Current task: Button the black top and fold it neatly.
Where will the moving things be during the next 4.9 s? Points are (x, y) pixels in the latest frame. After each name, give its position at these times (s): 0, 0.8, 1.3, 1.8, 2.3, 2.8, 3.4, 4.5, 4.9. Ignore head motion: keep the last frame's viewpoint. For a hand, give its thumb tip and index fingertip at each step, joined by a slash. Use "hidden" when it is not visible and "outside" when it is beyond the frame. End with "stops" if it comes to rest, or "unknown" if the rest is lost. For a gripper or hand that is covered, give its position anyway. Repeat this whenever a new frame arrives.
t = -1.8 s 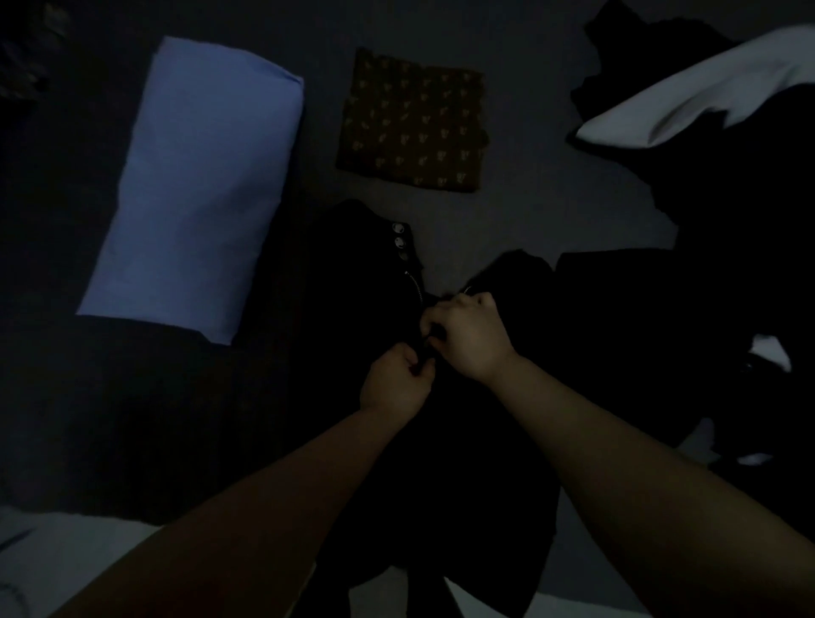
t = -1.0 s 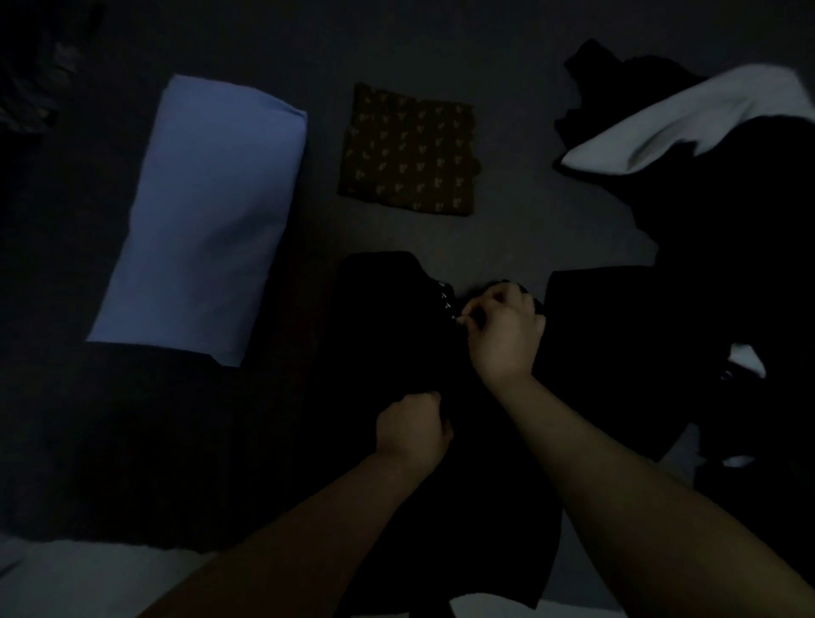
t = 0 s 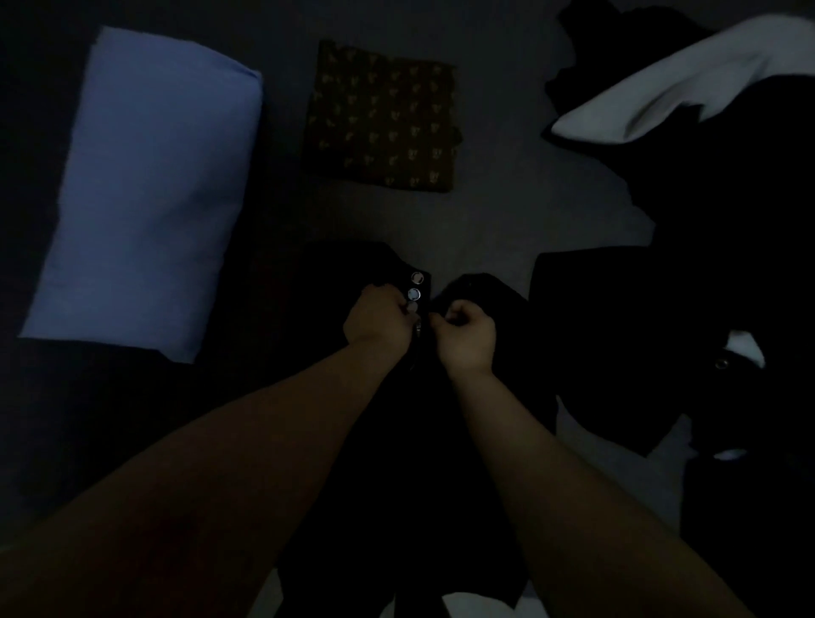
black buttoned garment: (414, 420) (415, 432) (420, 447) (421, 460) (422, 477) (423, 478) (423, 477) stops
left hand: (413, 308)/(403, 303) (432, 312)/(437, 317) (429, 333)/(430, 341) (405, 353)/(406, 355) (427, 362)/(430, 356) (442, 342)/(433, 336) (445, 355)/(453, 359) (465, 398)/(456, 376) (437, 349)/(427, 370)
right hand: (433, 315)/(439, 317) (458, 322)/(453, 327) (445, 337)/(449, 340) (430, 368)/(421, 370) (449, 378)/(446, 389) (459, 387)/(468, 414) (473, 369)/(467, 372) (456, 371)/(465, 376) (448, 379)/(452, 369)

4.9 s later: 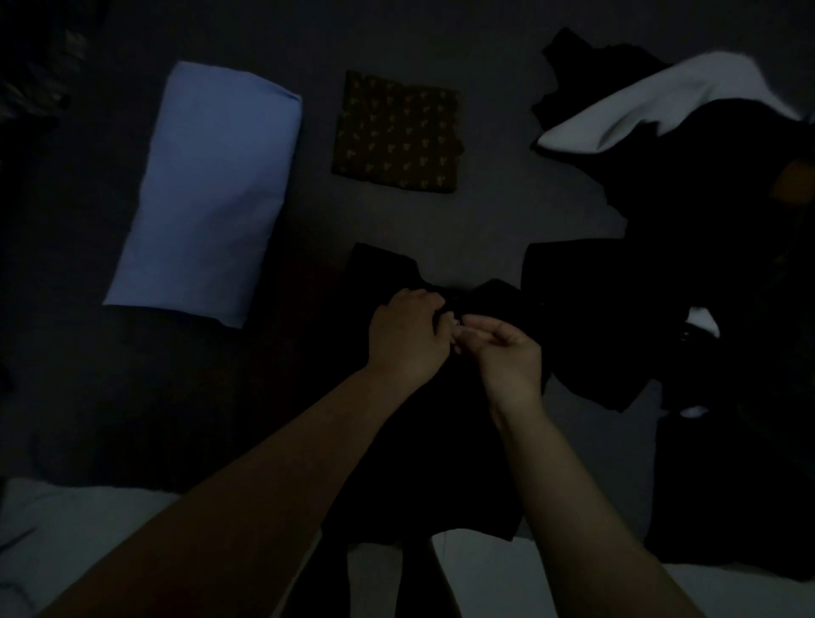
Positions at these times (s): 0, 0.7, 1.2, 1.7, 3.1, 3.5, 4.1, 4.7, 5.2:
black buttoned garment: (430, 401) (452, 416) (457, 424) (452, 435) (435, 453) (451, 454) (452, 446) (444, 388) (485, 312)
left hand: (445, 304)/(437, 320) (467, 340)/(462, 350) (465, 346)/(454, 328) (465, 313)/(463, 319) (466, 324)/(471, 325) (491, 344)/(474, 341) (473, 341)/(471, 325) (359, 318)/(346, 318) (384, 365)/(375, 356)
right hand: (453, 330)/(456, 320) (471, 324)/(473, 348) (483, 355)/(482, 377) (476, 349)/(484, 361) (481, 341)/(483, 345) (488, 334)/(483, 348) (490, 356)/(498, 344) (511, 367)/(517, 358) (533, 407)/(558, 384)

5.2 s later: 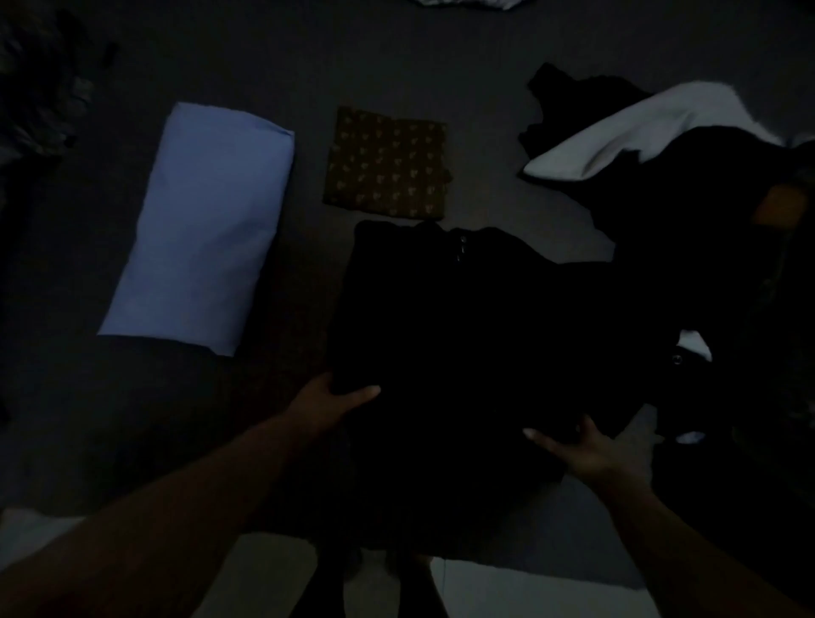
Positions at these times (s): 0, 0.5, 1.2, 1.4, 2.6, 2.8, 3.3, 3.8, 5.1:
black buttoned garment: (452, 350) (442, 401) (442, 401) (442, 401) (470, 406) (469, 408) (477, 422) (341, 401) (365, 405)
left hand: (372, 393)/(364, 383) (394, 446)/(391, 412) (254, 541)/(289, 472) (330, 520)/(345, 455) (440, 558)/(459, 535) (448, 551)/(455, 496) (456, 521)/(469, 497) (347, 529)/(345, 550) (325, 391)/(303, 380)
right hand: (523, 435)/(549, 409) (499, 465)/(527, 423) (541, 533)/(524, 476) (468, 537)/(468, 476) (637, 500)/(631, 484) (613, 470)/(612, 459) (558, 394)/(551, 372) (307, 427)/(311, 397) (426, 528)/(431, 511)

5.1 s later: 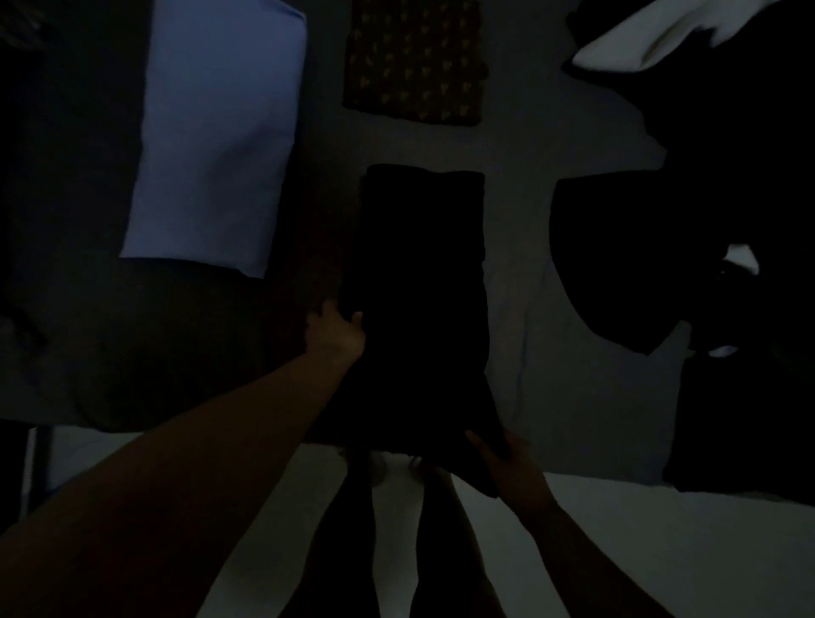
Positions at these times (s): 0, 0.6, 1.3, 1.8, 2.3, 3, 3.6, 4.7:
black buttoned garment: (414, 319) (419, 324) (434, 288) (427, 364) (428, 361) (438, 333) (438, 336) (413, 171)
left hand: (360, 312)/(334, 302) (403, 239)/(374, 233) (389, 232)/(383, 198) (369, 353)/(374, 323) (380, 316)/(399, 351) (391, 284)/(391, 270) (434, 338)/(404, 277) (382, 64)/(331, 60)
right hand: (466, 435)/(468, 421) (437, 264)/(451, 246) (480, 231)/(476, 206) (516, 397)/(491, 365) (454, 359)/(449, 356) (491, 285)/(495, 296) (437, 349)/(461, 306) (463, 68)/(472, 97)

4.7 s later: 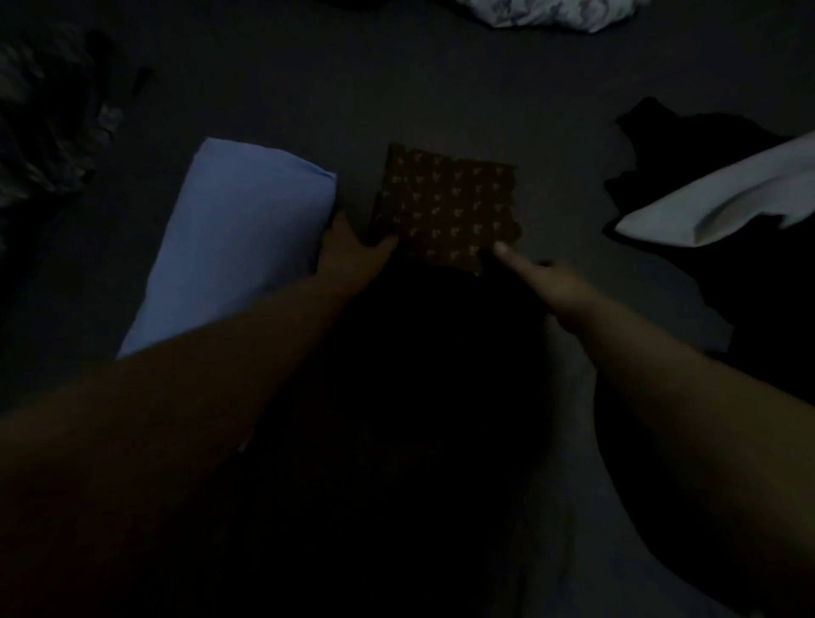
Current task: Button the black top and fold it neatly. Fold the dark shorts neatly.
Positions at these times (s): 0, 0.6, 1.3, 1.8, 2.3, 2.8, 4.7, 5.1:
black buttoned garment: (433, 338) (425, 362) (362, 220) (427, 288) (436, 299) stops
brown patterned folded cloth: (448, 208) (467, 229) (440, 262) (442, 219) stops
dark olive denim shorts: hidden hidden hidden hidden outside outside (505, 529) (509, 537)
left hand: (406, 234)/(356, 216) (388, 225)/(383, 214) (385, 235)/(353, 223) (425, 246)/(380, 191) (517, 533)/(520, 474) (584, 525)/(543, 486) (372, 513)/(357, 485) (542, 454)/(565, 383)
right hand: (495, 242)/(503, 260) (497, 248)/(499, 231) (458, 262)/(486, 246) (497, 279)/(524, 268) (678, 594)/(710, 530) (755, 579)/(733, 540) outside/(580, 569) (711, 582)/(751, 545)

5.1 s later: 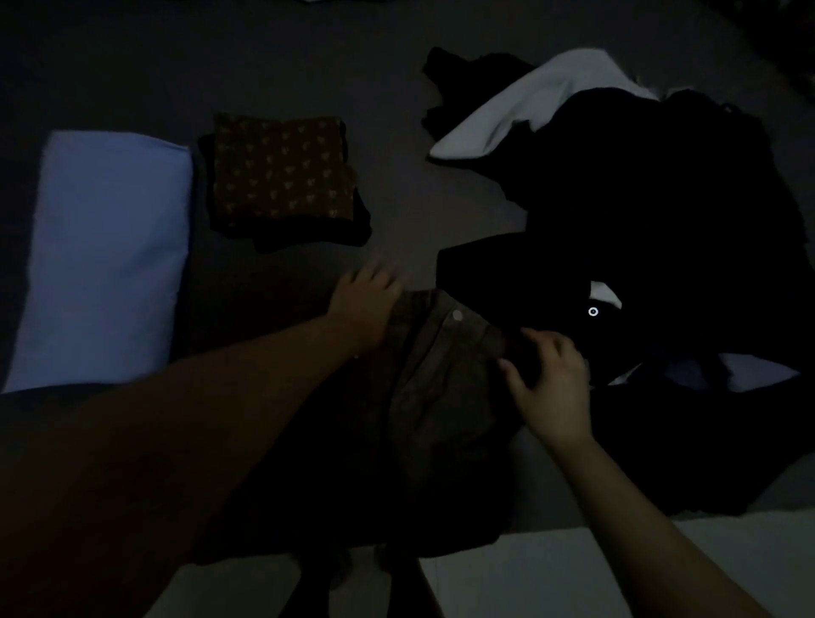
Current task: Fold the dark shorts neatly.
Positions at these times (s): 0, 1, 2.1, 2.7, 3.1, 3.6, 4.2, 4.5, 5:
dark olive denim shorts: (401, 401) (413, 436) (437, 368) (380, 356) (381, 359) (382, 364) (294, 356) (288, 364) (297, 371)
left hand: (394, 322)/(402, 269) (231, 440)/(247, 352) unknown
right hand: (501, 362)/(523, 334) (611, 498)/(592, 434) outside (481, 412)/(514, 390) (502, 388)/(525, 389) (517, 383)/(515, 376) (210, 409)/(205, 369) (202, 418)/(194, 374) (318, 343)/(340, 348)

